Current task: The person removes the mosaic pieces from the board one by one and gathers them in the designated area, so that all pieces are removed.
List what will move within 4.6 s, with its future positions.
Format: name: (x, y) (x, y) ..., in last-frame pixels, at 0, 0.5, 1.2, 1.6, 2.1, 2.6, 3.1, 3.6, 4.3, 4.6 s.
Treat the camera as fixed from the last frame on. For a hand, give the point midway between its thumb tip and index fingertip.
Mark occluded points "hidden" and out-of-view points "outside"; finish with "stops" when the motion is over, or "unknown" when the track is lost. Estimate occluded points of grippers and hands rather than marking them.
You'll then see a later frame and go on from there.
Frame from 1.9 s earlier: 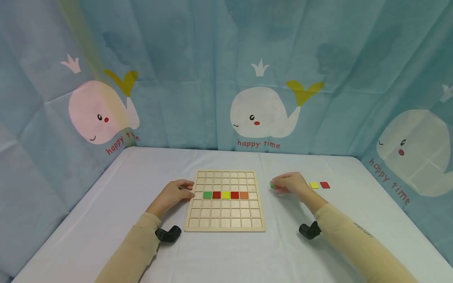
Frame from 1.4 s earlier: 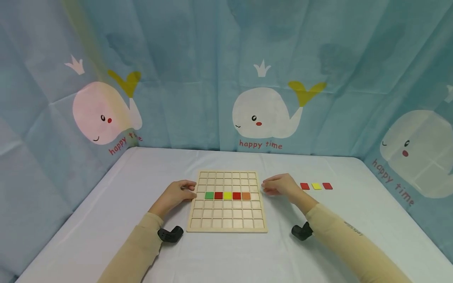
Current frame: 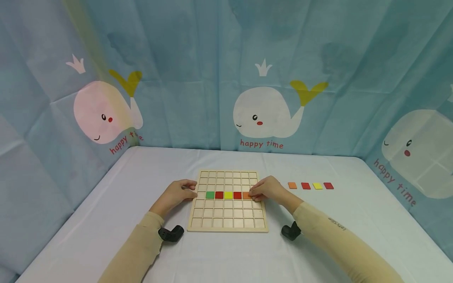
orange square tile: (247, 196) (247, 196) (246, 195) (252, 194) (265, 195) (275, 196) (279, 195) (280, 196) (280, 196) hidden
right hand: (245, 194) (245, 194) (244, 193) (250, 191) (263, 193) (273, 195) (278, 193) (278, 194) (280, 191) (269, 192)

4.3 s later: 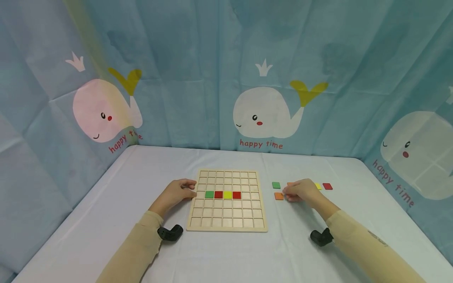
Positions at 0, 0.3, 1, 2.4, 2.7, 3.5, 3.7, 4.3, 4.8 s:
red square tile: (236, 195) (236, 195) (236, 195) (237, 195) (237, 194) (252, 193) (258, 194) (274, 193) (286, 195)
right hand: (280, 192) (269, 192) (243, 195) (235, 193) (234, 193) (250, 192) (255, 192) (273, 192) (285, 194)

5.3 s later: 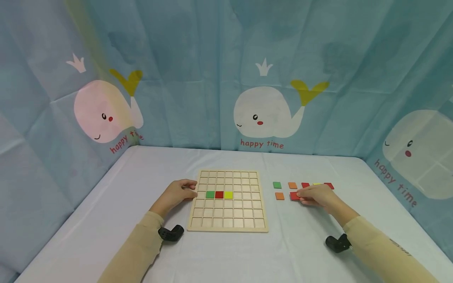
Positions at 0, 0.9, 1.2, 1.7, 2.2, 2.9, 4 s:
right hand: (295, 195) (297, 193) (287, 186) (257, 188) (238, 191) (228, 194) (226, 195)

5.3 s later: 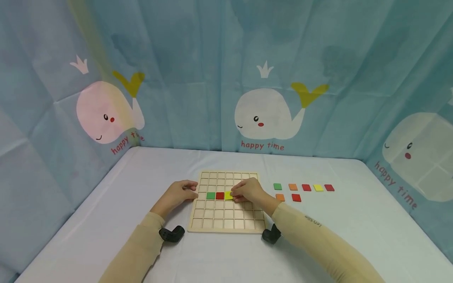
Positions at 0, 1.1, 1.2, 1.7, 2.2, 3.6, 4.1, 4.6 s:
yellow square tile: (229, 196) (259, 194) (262, 193) (276, 194) (292, 193) (311, 198) stops
right hand: (226, 194) (257, 191) (260, 191) (275, 193) (291, 191) (313, 196) (314, 195) (286, 183)

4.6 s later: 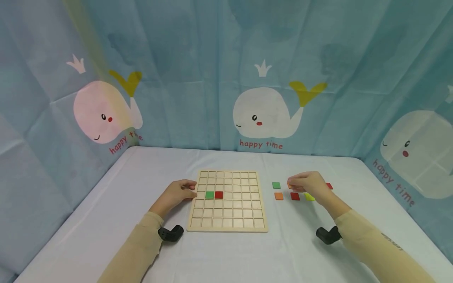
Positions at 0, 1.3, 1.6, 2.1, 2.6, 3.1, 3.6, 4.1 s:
red square tile: (219, 195) (219, 195) (219, 195) (219, 195) (219, 195) (223, 193) (240, 192) (253, 192)
right hand: (285, 182) (222, 192) (218, 194) (216, 195) (215, 193) (219, 192) (237, 191) (250, 191)

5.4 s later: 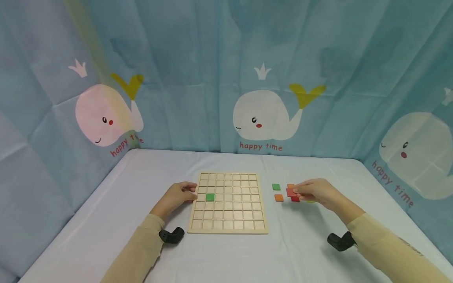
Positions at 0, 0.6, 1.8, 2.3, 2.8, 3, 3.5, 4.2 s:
red square tile: (292, 192) (306, 191) (323, 197) stops
right hand: (290, 191) (306, 190) (326, 196) (325, 195) (325, 193) (319, 183) (274, 179) (227, 190)

